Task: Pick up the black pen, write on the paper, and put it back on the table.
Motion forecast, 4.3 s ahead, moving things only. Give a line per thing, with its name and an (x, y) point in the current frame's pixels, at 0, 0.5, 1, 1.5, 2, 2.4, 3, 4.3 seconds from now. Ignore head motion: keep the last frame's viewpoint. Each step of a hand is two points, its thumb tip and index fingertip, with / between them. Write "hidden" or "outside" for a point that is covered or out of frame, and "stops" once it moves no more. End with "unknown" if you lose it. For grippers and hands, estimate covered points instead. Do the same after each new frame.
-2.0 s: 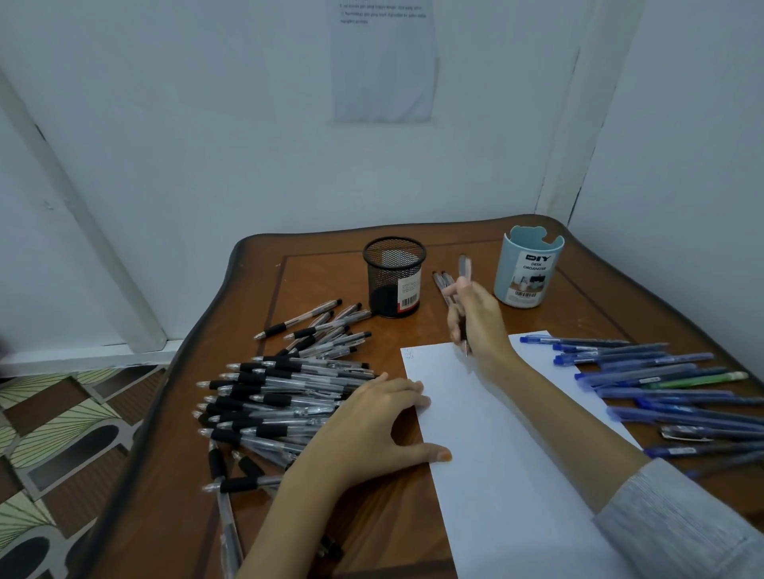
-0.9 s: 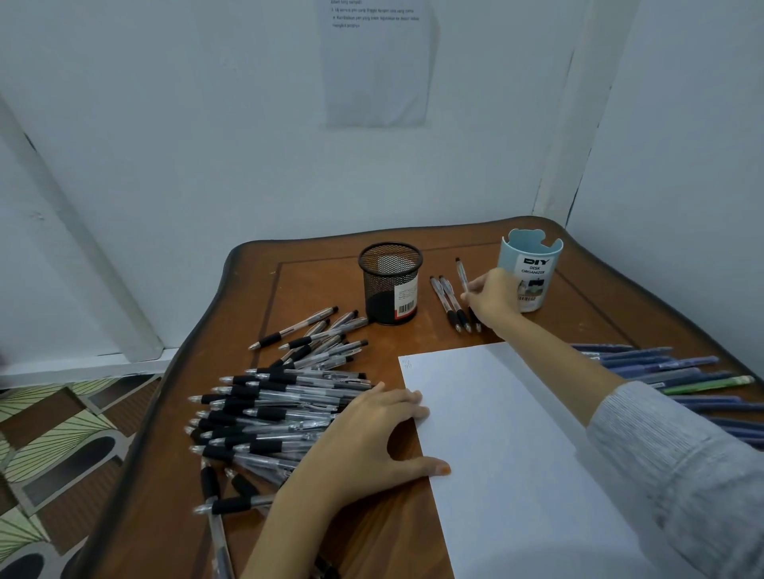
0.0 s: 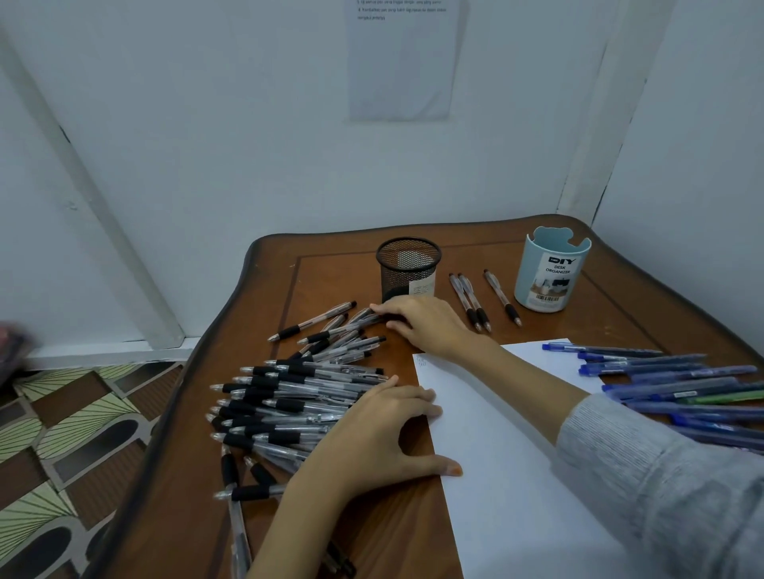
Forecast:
clear pen with black grip: (346, 328) (389, 320) (537, 317) (499, 320) (475, 320) (473, 323) stops
right hand: (386, 318)/(369, 297) (421, 312)/(415, 307) (539, 242)/(530, 274) (500, 291)/(456, 306) (422, 305)/(446, 336) (420, 312)/(445, 339) (438, 335)/(443, 346) (443, 334)/(449, 346)

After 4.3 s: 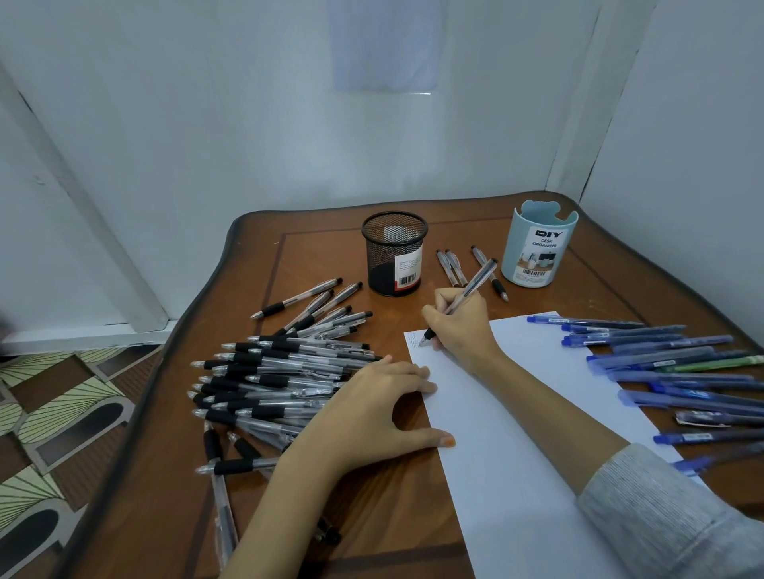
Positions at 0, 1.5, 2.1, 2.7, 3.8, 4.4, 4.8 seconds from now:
clear pen with black grip: (460, 300) (496, 273) (486, 266) (498, 271) stops
clear pen with black grip: hidden (336, 323) (336, 323) (336, 323) (507, 306) (484, 292) (470, 299)
right hand: (429, 309)/(435, 320) (493, 249)/(469, 256) (470, 276)/(478, 262) (381, 308)/(375, 298) (506, 246)/(497, 244) (447, 273)/(442, 293) (418, 296)/(438, 318)

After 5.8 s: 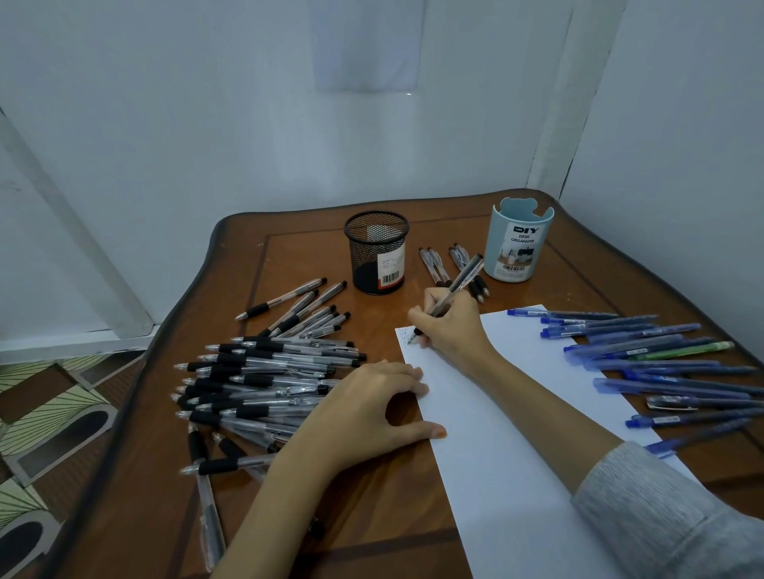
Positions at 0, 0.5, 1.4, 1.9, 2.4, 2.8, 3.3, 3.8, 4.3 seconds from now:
clear pen with black grip: (446, 300) (446, 300) (463, 288) (447, 302) (469, 269) (462, 260) (450, 267) stops
clear pen with black grip: hidden hidden hidden hidden hidden (320, 327) (320, 327) (327, 330) (342, 321)
right hand: (410, 310)/(422, 320) (410, 311)/(423, 321) (433, 274)/(430, 291) (440, 269)/(416, 286) (467, 263)/(451, 264) (455, 265)/(461, 264) (381, 297)/(375, 289) (354, 314)/(351, 314) (370, 308)/(365, 306)

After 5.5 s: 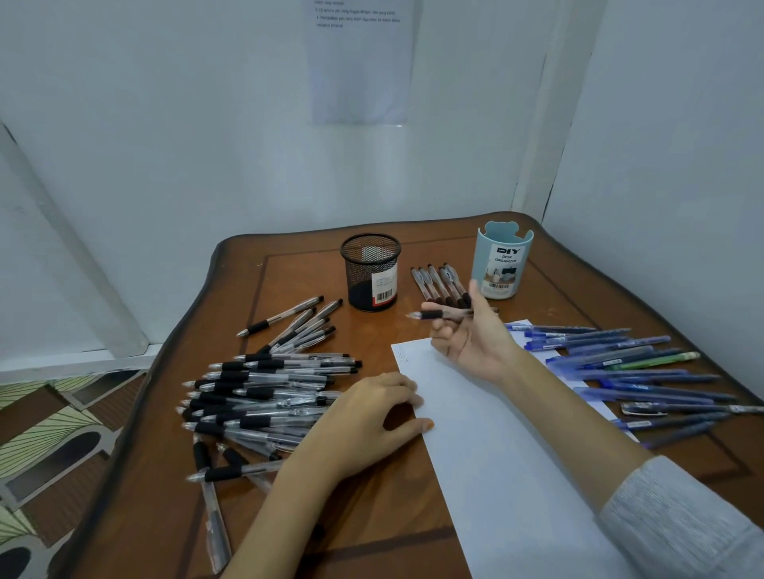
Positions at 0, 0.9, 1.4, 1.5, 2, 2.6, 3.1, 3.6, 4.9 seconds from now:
clear pen with black grip: (451, 314) (440, 310) (438, 318) (438, 317) (439, 319) (438, 318) (443, 317) (448, 311) (494, 292)
right hand: (467, 279)/(418, 305) (407, 309)/(422, 332) (409, 329)/(420, 339) (408, 329)/(420, 340) (410, 330)/(421, 340) (412, 330)/(424, 340) (414, 328)/(426, 338) (429, 291)/(418, 304) (481, 267)/(463, 284)

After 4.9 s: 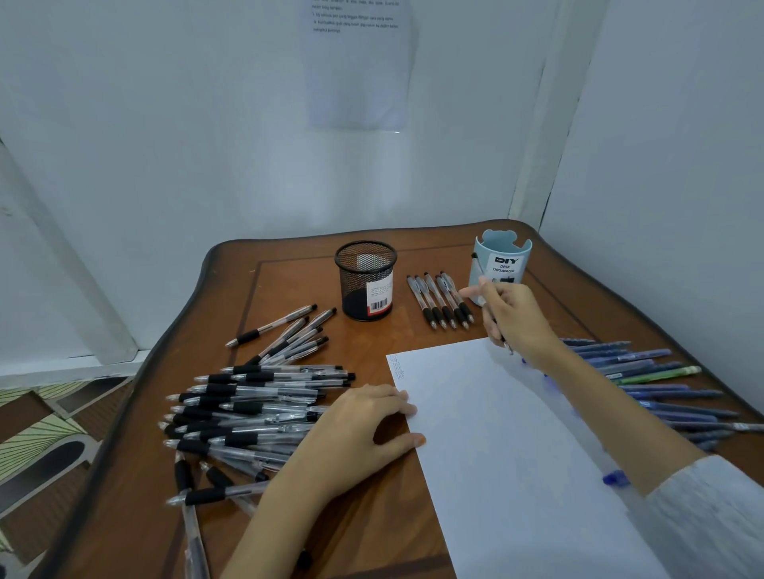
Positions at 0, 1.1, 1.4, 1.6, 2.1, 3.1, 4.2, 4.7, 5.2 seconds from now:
clear pen with black grip: (492, 303) (462, 301) (462, 301) (462, 301) (462, 301) hidden hidden hidden hidden
clear pen with black grip: (292, 369) (292, 369) (292, 369) (292, 369) (291, 371) (502, 369) (435, 329) stops
left hand: (430, 435)/(427, 398) (427, 431)/(425, 398) (445, 492)/(437, 448) (440, 532)/(435, 461) (444, 524)/(440, 470) (440, 501)/(444, 456) (441, 473)/(434, 432) (438, 471)/(433, 433) (436, 469)/(434, 431)
right hand: (479, 278)/(460, 294) (440, 399)/(426, 376) (435, 414)/(421, 375) (421, 393)/(412, 376) (346, 376)/(342, 367) (471, 323)/(455, 305) (410, 336)/(424, 351) (404, 342)/(416, 353) (407, 341)/(416, 351)

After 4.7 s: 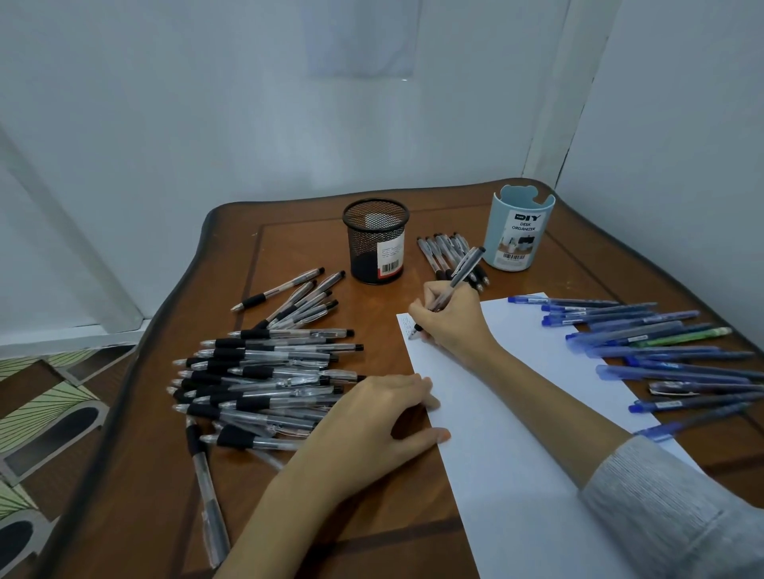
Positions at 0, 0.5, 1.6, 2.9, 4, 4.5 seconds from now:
clear pen with black grip: (448, 293) (451, 291) (472, 281) (470, 262) (477, 253) hidden
clear pen with black grip: (296, 334) (296, 334) (296, 334) (296, 334) (288, 333) (379, 279)
right hand: (418, 304)/(431, 315) (421, 304)/(431, 313) (430, 281)/(445, 296) (466, 255)/(463, 252) (347, 328)/(340, 317) (418, 236)/(413, 242)

